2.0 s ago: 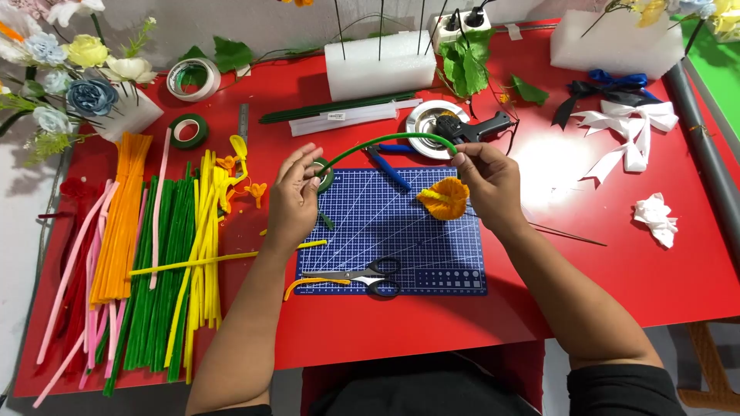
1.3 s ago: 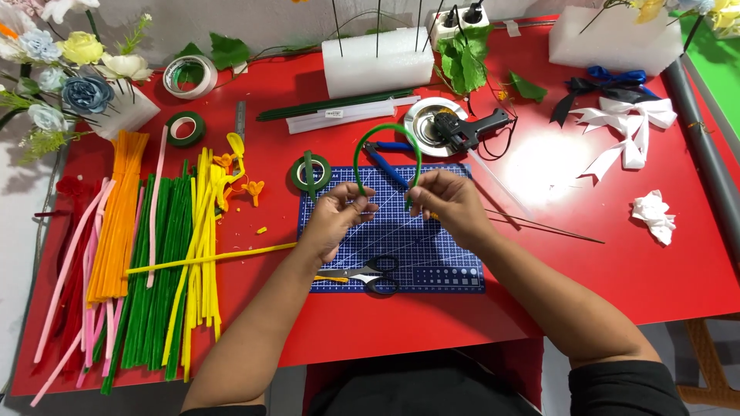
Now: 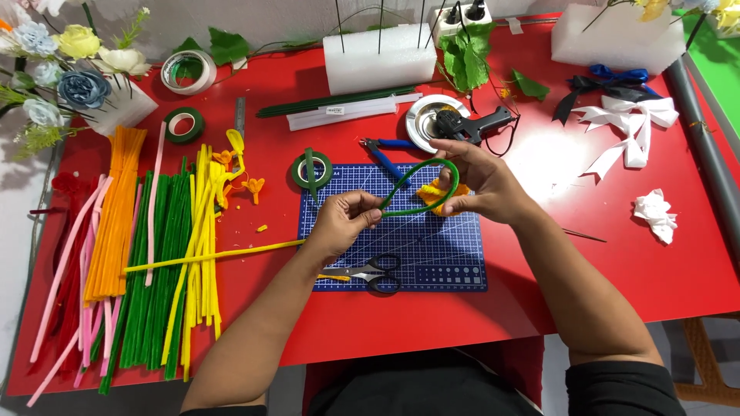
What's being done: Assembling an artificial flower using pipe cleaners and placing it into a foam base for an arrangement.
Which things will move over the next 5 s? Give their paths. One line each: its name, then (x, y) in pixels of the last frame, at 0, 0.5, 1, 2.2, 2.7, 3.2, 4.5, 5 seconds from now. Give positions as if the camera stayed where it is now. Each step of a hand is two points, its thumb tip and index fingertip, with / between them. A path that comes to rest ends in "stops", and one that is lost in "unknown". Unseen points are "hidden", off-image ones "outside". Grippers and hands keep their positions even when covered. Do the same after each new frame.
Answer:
green pipe cleaner: (421, 188) (417, 192) (418, 192) (421, 194) (414, 182) (421, 188) (432, 174) (437, 172)
left hand: (382, 212)/(387, 203) (374, 210)/(382, 201) (377, 213)/(385, 204) (379, 217)/(386, 217) (369, 208)/(378, 206) (378, 213)/(386, 212) (395, 216)/(386, 193) (398, 215)/(388, 196)
right hand: (436, 217)/(433, 144) (452, 200)/(441, 163) (454, 184)/(447, 163) (461, 167)/(455, 168) (459, 161)/(452, 141) (458, 159)/(454, 158) (406, 208)/(402, 201) (391, 216)/(390, 212)

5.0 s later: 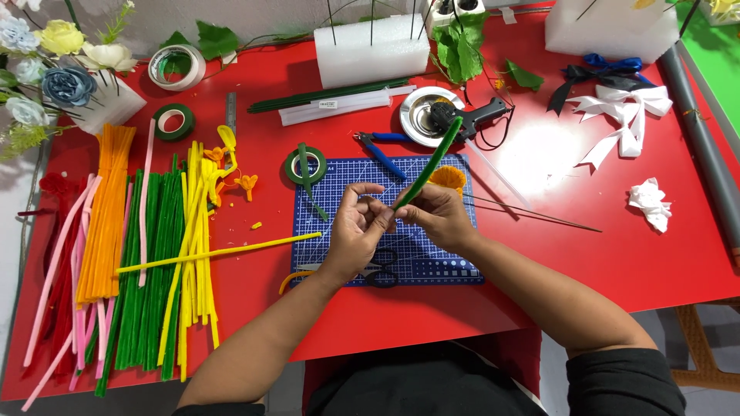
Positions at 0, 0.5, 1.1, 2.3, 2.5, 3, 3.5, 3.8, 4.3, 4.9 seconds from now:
green pipe cleaner: (430, 165) (393, 173) (398, 178) (356, 189) (351, 182) (346, 192) (337, 187) (347, 189) (356, 192) (346, 189)
left hand: (392, 210)/(381, 191) (397, 211)/(393, 204) (395, 207)/(393, 205) (360, 179)/(358, 174) (359, 178)/(359, 172) (392, 203)/(389, 195) (379, 200)/(377, 195) (384, 210)/(383, 203) (387, 212)/(373, 184) (385, 204)/(367, 179)
right hand: (385, 211)/(384, 207) (385, 224)/(392, 226) (383, 229)/(390, 232) (389, 215)/(386, 201) (395, 204)/(393, 200) (390, 205)/(387, 198) (399, 203)/(388, 203) (407, 200)/(392, 202) (394, 212)/(391, 216) (397, 205)/(393, 200)

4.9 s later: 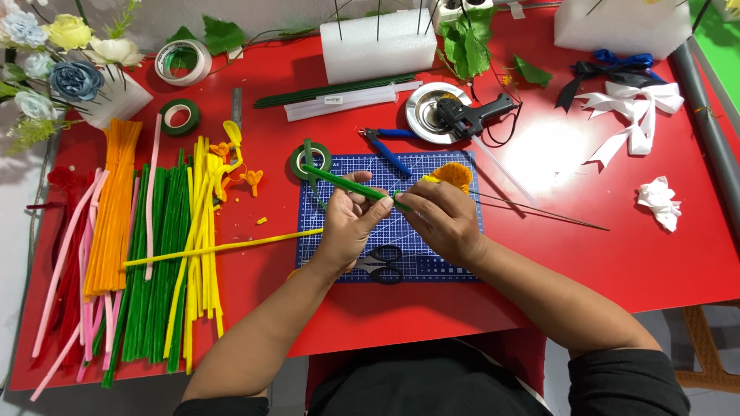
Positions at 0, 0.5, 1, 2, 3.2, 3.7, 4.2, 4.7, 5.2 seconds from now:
green pipe cleaner: (350, 185) (354, 185) (349, 186) (352, 185) (346, 184) (344, 183) (356, 185) (390, 187) (391, 235)
left hand: (390, 201)/(371, 176) (393, 208)/(366, 174) (388, 203)/(362, 177) (388, 201)/(355, 176) (390, 204)/(361, 176) (388, 202)/(357, 174) (391, 208)/(368, 181) (397, 223)/(384, 179) (396, 206)/(406, 215)
right hand: (401, 202)/(398, 196) (401, 211)/(399, 219) (398, 203)/(396, 202) (398, 203)/(397, 201) (394, 207)/(391, 218) (397, 205)/(394, 200) (396, 214)/(390, 226) (400, 226)/(403, 232) (423, 251)/(419, 250)

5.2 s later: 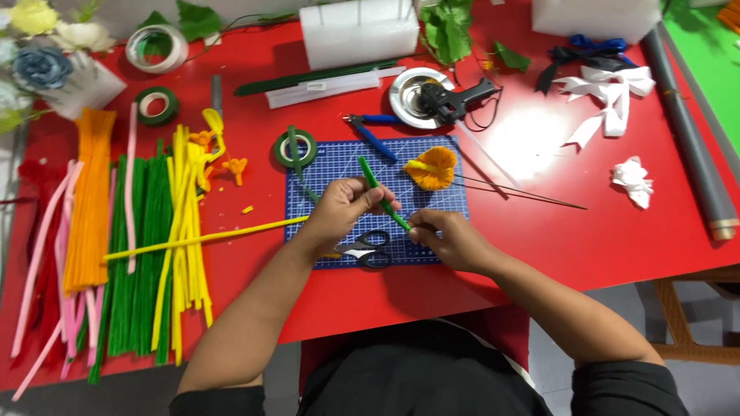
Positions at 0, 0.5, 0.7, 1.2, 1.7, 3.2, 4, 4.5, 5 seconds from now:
green pipe cleaner: (383, 198) (371, 206) (341, 199) stops
orange pipe cleaner flower on wire stem: (431, 169) (431, 169) (431, 169) (431, 169) (431, 169) (431, 169) (431, 169) (431, 169) (360, 135)
black-handled scissors: (357, 248) (357, 248) (357, 248) (359, 248) (383, 159) (349, 217) (356, 218) stops
strip of green floral tape: (294, 143) (294, 143) (294, 145) (293, 141) (291, 145) (285, 123) (480, 144) (449, 172) (422, 197)
left hand: (384, 187)/(394, 196) (284, 145)/(288, 137) (289, 149)/(287, 147) (298, 158)/(288, 136) (292, 150)/(278, 129) (290, 132)/(270, 116) (380, 184)/(386, 170) (384, 190)/(392, 174) (399, 185)/(405, 171)
right hand: (412, 232)/(407, 232) (424, 221)/(424, 215) (404, 228)/(400, 210) (376, 257)/(377, 241) (405, 184)/(411, 160) (366, 235)/(379, 219) (473, 157)/(465, 153) (495, 186)/(493, 182) (392, 208)/(393, 199)

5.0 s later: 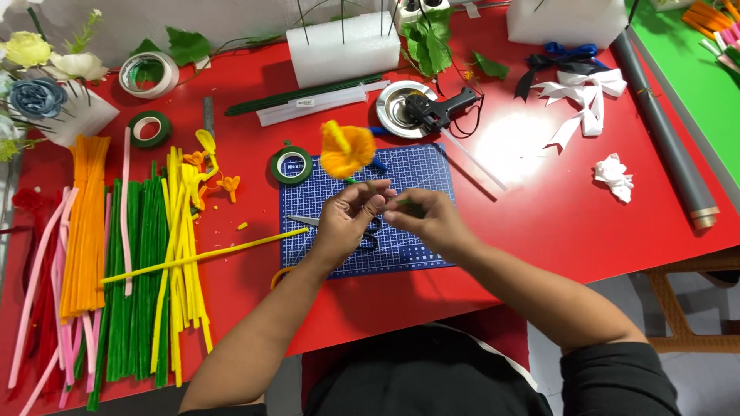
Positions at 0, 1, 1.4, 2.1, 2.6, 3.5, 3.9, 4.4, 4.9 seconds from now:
green pipe cleaner: (351, 181) (383, 209) (392, 151) (358, 143) (348, 140) (336, 143) (339, 148) (326, 152) (311, 143)
orange pipe cleaner flower on wire stem: (347, 149) (324, 137) (326, 132) (322, 138) (310, 141) (303, 152) (307, 154) (291, 165) (264, 152)
strip of green floral tape: (410, 206) (408, 212) (401, 202) (384, 177) (392, 182) (387, 194) (386, 194) (374, 195) (372, 185)
left hand: (386, 196)/(391, 182) (352, 183)/(361, 169) (354, 183)/(361, 167) (354, 183)/(359, 167) (350, 183)/(352, 168) (349, 186)/(349, 177) (366, 192)/(363, 186) (366, 191)/(361, 193) (344, 179)/(343, 185)
right hand: (382, 218)/(382, 209) (410, 216)/(408, 208) (402, 190)/(403, 172) (354, 199)/(364, 189) (352, 196)/(363, 184) (362, 192)/(361, 192) (365, 187)/(363, 193) (364, 192)/(365, 196) (385, 160)/(363, 171)

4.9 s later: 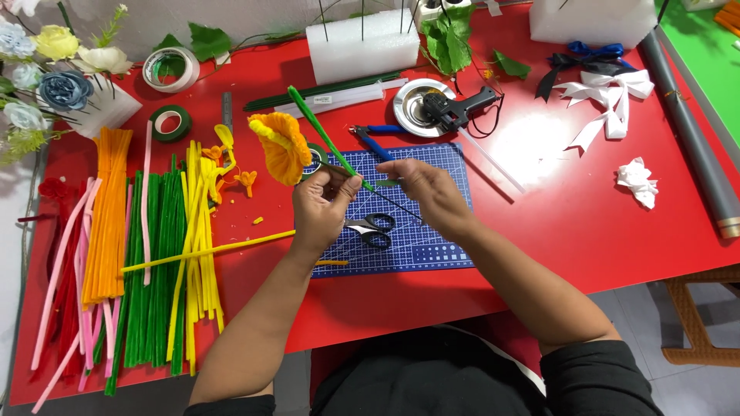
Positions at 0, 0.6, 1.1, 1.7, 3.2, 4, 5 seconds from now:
green pipe cleaner: (328, 139) (340, 141) (347, 154) (364, 157) (323, 156) (322, 163) (329, 177)
orange pipe cleaner flower on wire stem: (281, 147) (301, 157) (307, 173) (324, 154) (277, 153) (264, 157) (285, 171)
strip of green floral tape: (387, 183) (404, 179) (404, 183) hidden (366, 202) (371, 191) (381, 201)
left hand: (360, 176)/(358, 182) (375, 184)/(371, 189) (377, 192)/(372, 191) (383, 202)/(387, 199) (362, 183)/(356, 165) (353, 173)/(347, 163) (364, 184)/(358, 180)
right hand: (402, 157)/(379, 168) (377, 192)/(374, 182) (380, 196)/(380, 184) (375, 215)/(384, 194) (365, 215)/(355, 216) (393, 185)/(357, 186) (377, 176)/(381, 179)

